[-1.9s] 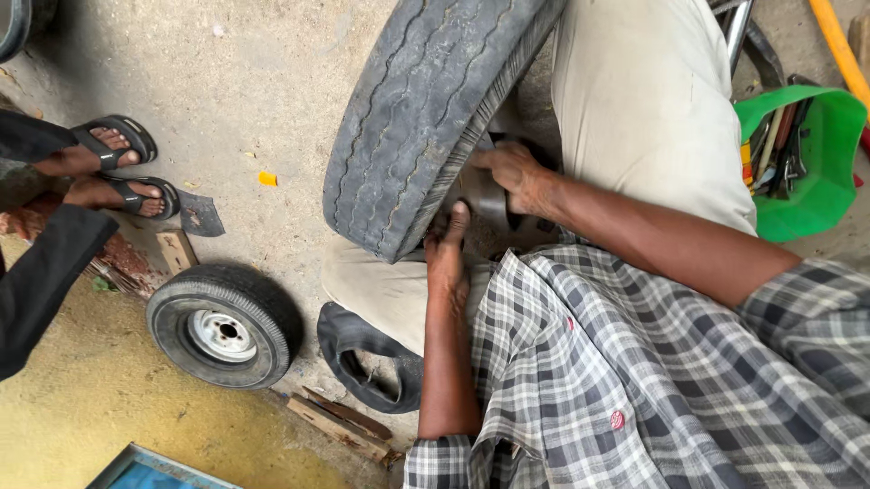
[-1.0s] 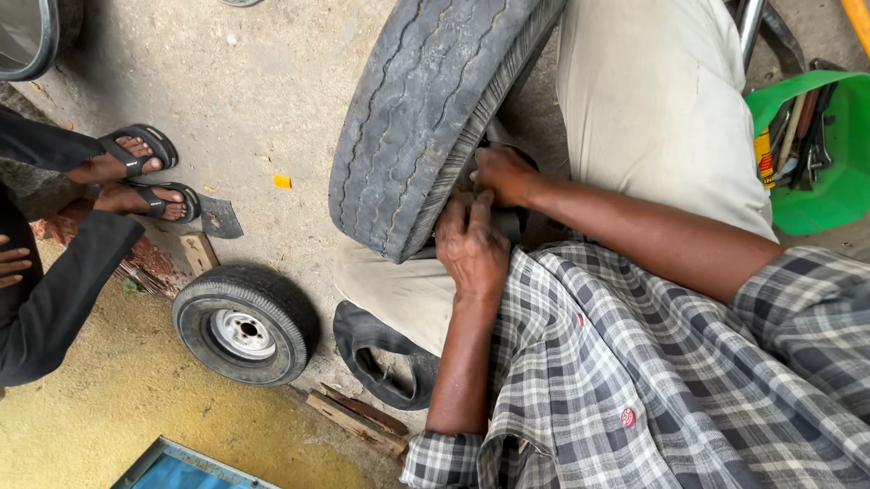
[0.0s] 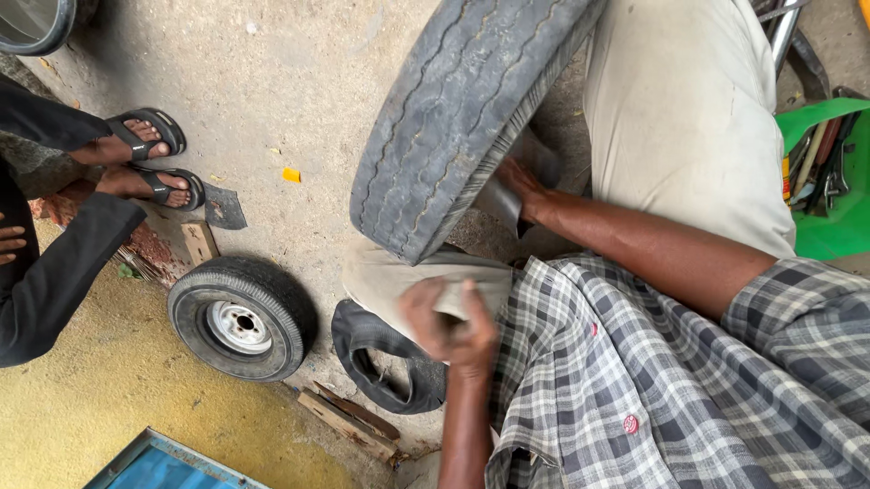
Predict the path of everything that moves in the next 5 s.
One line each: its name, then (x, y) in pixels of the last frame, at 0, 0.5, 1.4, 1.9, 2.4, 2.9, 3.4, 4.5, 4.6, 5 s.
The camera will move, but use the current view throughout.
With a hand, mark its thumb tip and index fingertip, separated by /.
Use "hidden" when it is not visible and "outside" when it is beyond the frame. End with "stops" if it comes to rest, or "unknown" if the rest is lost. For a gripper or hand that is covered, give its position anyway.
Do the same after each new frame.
worn grey tire without a rim: (462, 115) (469, 112) (452, 100) (457, 103) (457, 100) (453, 99) (455, 94) (459, 121) (462, 129) (471, 129)
dark rubber tire liner flap: (510, 190) (515, 187) (541, 169) (532, 178) (531, 174) (525, 177) (515, 183) (529, 177) (520, 185) (533, 173)
left hand: (468, 268)/(440, 263) (473, 237)/(345, 192) (457, 218)/(328, 181) (457, 213)/(333, 177) (457, 214)/(334, 177) (456, 211)/(333, 175) (458, 213)/(334, 181) (451, 252)/(339, 219) (449, 257)/(338, 223) (456, 260)/(347, 230)
right hand: (471, 177)/(483, 158) (476, 179)/(489, 157) (474, 170)/(476, 136) (449, 148)/(446, 108) (454, 151)/(450, 110) (455, 163)/(447, 121) (456, 184)/(444, 141) (509, 242)/(487, 202) (491, 225)/(480, 192) (519, 150)/(519, 144)

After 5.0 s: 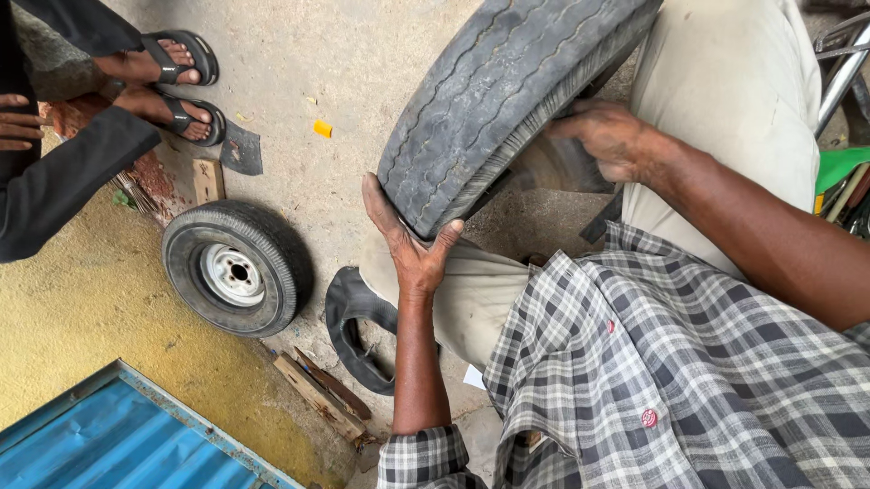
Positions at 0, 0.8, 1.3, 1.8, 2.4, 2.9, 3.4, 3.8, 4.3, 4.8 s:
worn grey tire without a rim: (506, 102) (500, 121) (475, 137) (481, 127) (487, 129) (486, 139) stops
dark rubber tire liner flap: (555, 160) (525, 217) (498, 236) (510, 205) (524, 188) (516, 217) (498, 220) (490, 217) (494, 230) (502, 220)
left hand: (469, 225)/(368, 177) (441, 241)/(365, 220) (520, 252)/(450, 230) (479, 234)/(482, 236) (512, 193)/(474, 182) (490, 242)/(480, 236) (454, 238)/(459, 229) (481, 234)/(461, 215) (473, 257)/(458, 240) (473, 254)/(460, 236)
right hand: (546, 133)/(546, 131) (485, 209)/(475, 197) (509, 223)/(494, 210) (564, 170)/(566, 144) (539, 188)/(538, 173) (561, 151)/(556, 152) (572, 154)/(568, 156) (564, 170)/(552, 168) (536, 236)/(521, 196) (501, 252)/(488, 227)

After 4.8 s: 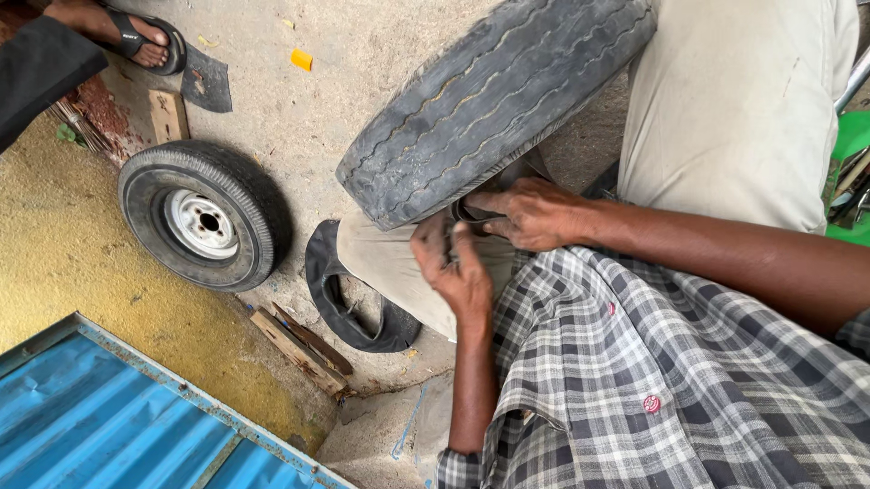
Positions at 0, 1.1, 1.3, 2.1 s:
dark rubber tire liner flap: (492, 197) (470, 203) (469, 200) (483, 187)
left hand: (462, 233)/(448, 213) (463, 211)/(474, 202) (473, 209)/(480, 203) (480, 199)/(441, 192)
right hand: (491, 231)/(476, 203) (490, 191)/(494, 186) (481, 161)/(482, 158) (511, 121)/(497, 119)

